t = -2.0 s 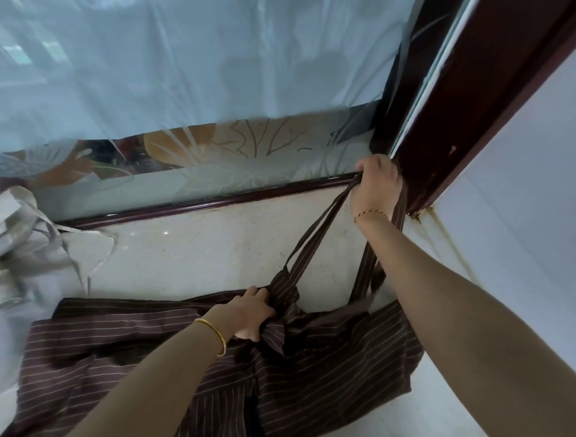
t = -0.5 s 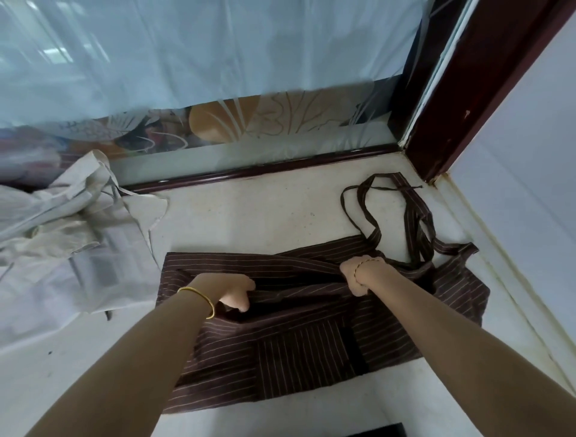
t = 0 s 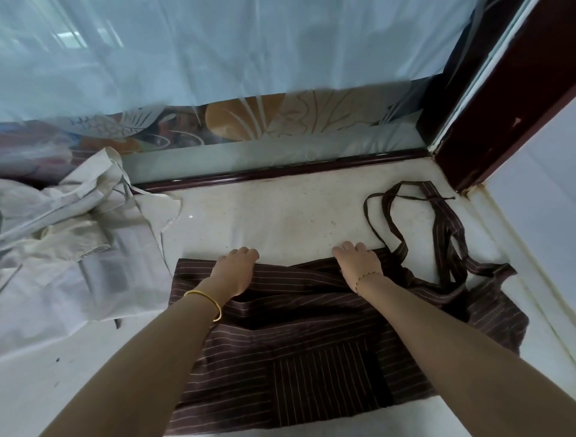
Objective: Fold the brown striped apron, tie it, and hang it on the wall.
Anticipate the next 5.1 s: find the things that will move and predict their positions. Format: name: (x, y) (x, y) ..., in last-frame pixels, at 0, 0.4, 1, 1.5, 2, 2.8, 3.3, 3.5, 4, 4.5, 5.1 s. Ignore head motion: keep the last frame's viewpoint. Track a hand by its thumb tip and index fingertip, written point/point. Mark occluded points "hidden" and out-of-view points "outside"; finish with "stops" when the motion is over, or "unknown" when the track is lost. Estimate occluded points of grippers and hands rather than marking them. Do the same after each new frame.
brown striped apron: (320, 335) (319, 320) (315, 318) (314, 318) (312, 328) (304, 331) (298, 309) (300, 307) (297, 301) (294, 298) (295, 311)
left hand: (245, 263)/(256, 253) (262, 268)/(255, 246) (235, 231)/(234, 230) (246, 286)/(236, 260) (257, 319)/(254, 314) (199, 307)/(204, 284) (208, 246)/(204, 245) (189, 253)/(189, 251) (200, 236)/(200, 227) (212, 233)/(209, 228) (195, 256)/(184, 255)
right hand: (350, 267)/(338, 251) (347, 241)/(343, 232) (333, 254)/(334, 227) (320, 285)/(322, 258) (322, 288)/(327, 289) (359, 285)/(348, 258) (357, 230)/(359, 236) (363, 231)/(360, 238) (354, 232)/(359, 231) (288, 223)/(295, 226) (285, 241)/(293, 237)

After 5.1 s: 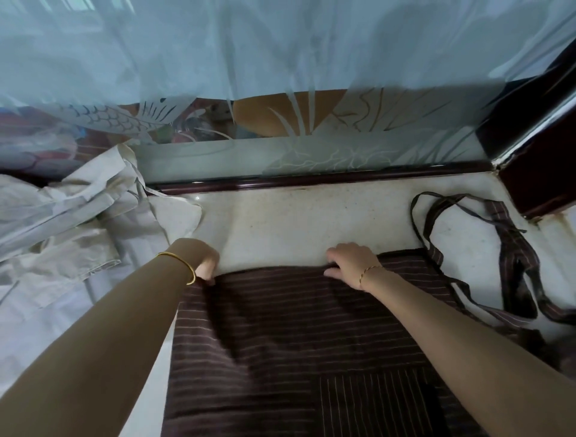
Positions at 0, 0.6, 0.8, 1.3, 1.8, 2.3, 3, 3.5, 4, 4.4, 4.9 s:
brown striped apron: (333, 351) (359, 351) (363, 353) (370, 343) (379, 354) (380, 355) (384, 346) (394, 350) (389, 349) (386, 345) (386, 344)
left hand: (217, 276)/(204, 272) (399, 271)/(391, 255) (393, 274)/(387, 257) (396, 264)/(389, 256) (423, 301)/(442, 287) (417, 310)/(446, 283) (439, 321)/(455, 296) (440, 319)/(450, 298) (444, 320)/(453, 303) (445, 312)/(443, 301) (420, 290)/(437, 270)
right hand: (323, 265)/(331, 260) (459, 291)/(456, 267) (462, 291)/(453, 285) (486, 255)/(482, 241) (485, 341)/(476, 327) outside (553, 347)/(524, 318) outside (522, 379)/(515, 362) (544, 344)/(527, 324) (536, 351)/(528, 348)

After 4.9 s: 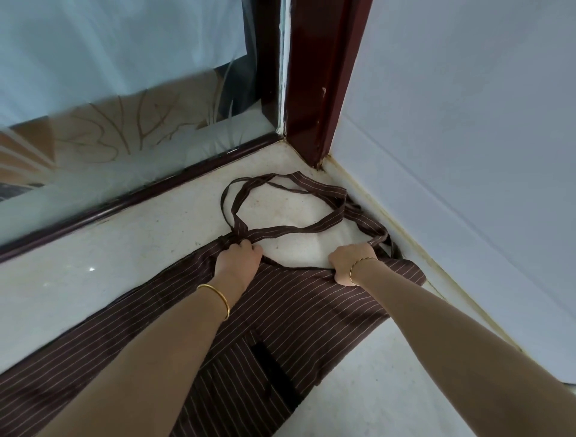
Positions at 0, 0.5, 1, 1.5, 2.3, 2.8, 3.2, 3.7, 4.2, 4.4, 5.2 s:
brown striped apron: (229, 329) (213, 336) (207, 338) (208, 337) (215, 330) (216, 328) (215, 331) (214, 333) (207, 354) (206, 359) (192, 365)
left hand: (244, 266)/(254, 241) (214, 258)/(197, 239) (208, 255)/(221, 247) (219, 260)/(224, 231) (199, 197)/(205, 178) (223, 227)/(234, 219) (185, 184)/(189, 182) (166, 188)/(178, 167) (125, 305)/(121, 298) (110, 316)/(103, 306) (36, 351)/(37, 353)
right hand: (341, 269)/(340, 269) (277, 272)/(269, 257) (247, 244)/(256, 219) (236, 229)/(229, 227) (252, 241)/(255, 234) (240, 247)/(252, 234) (249, 250)/(257, 242) (254, 243)/(260, 234) (207, 268)/(193, 255) (199, 264)/(196, 259) (206, 254)/(197, 252)

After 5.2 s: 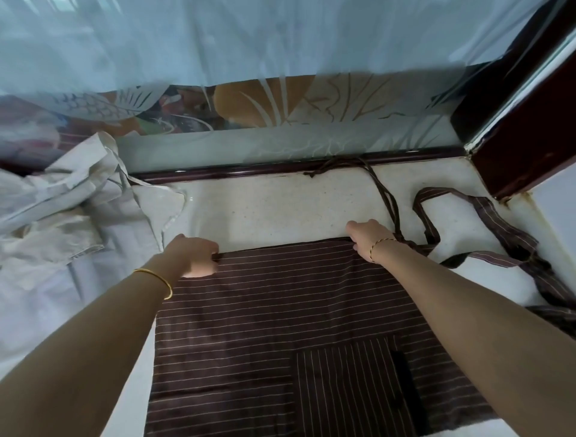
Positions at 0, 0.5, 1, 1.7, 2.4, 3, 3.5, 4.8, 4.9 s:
brown striped apron: (324, 333) (321, 328) (335, 331) (341, 341) (347, 330) (375, 349) (360, 330) (321, 344) (320, 338)
left hand: (216, 258)/(214, 260) (194, 256)/(197, 236) (301, 315)/(292, 287) outside/(327, 388) (239, 410)/(257, 360) (235, 337)/(230, 328) (231, 297)/(226, 296) (378, 331)/(415, 306) (399, 340)/(419, 304)
right hand: (362, 241)/(356, 235) (359, 241)/(354, 230) (394, 320)/(399, 293) (357, 383)/(358, 360) (401, 383)/(381, 363) (401, 307)/(397, 317) (348, 279)/(361, 282) (521, 340)/(572, 358) (523, 339)/(565, 360)

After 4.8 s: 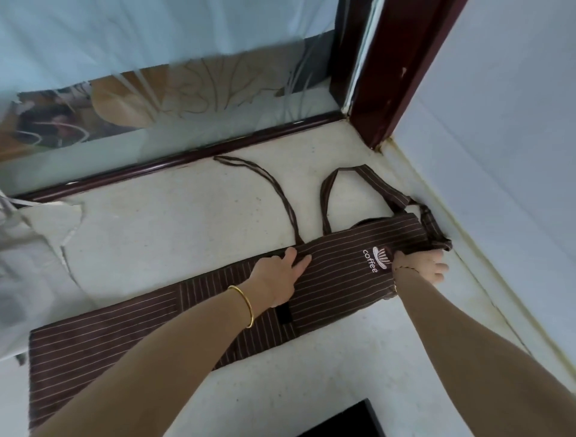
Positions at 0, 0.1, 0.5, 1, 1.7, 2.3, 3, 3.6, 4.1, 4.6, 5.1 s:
brown striped apron: (243, 306) (241, 302) (241, 302) (220, 331) (197, 328) (194, 327) (198, 326) (198, 326) (200, 326) (213, 310) (228, 297)
left hand: (287, 280)/(313, 250) (305, 282)/(316, 248) (307, 289)/(316, 245) (256, 250)/(268, 256) (240, 311)/(238, 284) (62, 274)/(56, 260) (93, 359)/(109, 334) (84, 357)/(110, 348) (219, 297)/(207, 261) (237, 317)/(224, 284) (172, 316)/(164, 290)
right hand: (400, 255)/(435, 257) (401, 253)/(432, 260) (383, 244)/(384, 249) (280, 255)/(280, 245) (266, 302)/(254, 301) (277, 304)/(282, 279) (284, 288)/(288, 289) (223, 299)/(213, 275) (269, 297)/(267, 266) (278, 274)/(289, 246) (293, 263)/(302, 236)

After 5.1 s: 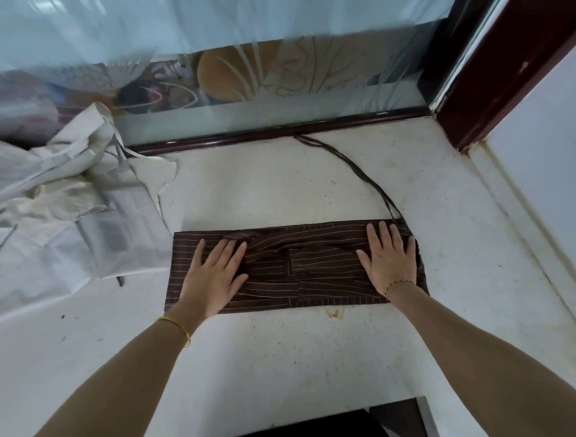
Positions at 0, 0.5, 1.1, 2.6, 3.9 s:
brown striped apron: (295, 268) (296, 269) (296, 266) (316, 266) (387, 260)
left hand: (245, 273)/(238, 249) (190, 270)/(167, 256) (193, 272)/(172, 257) (236, 281)/(238, 242) (330, 301)/(353, 286)
right hand: (362, 249)/(374, 224) (218, 261)/(230, 225) (226, 258)/(240, 223) (258, 242)/(252, 232) (340, 342)/(365, 320)

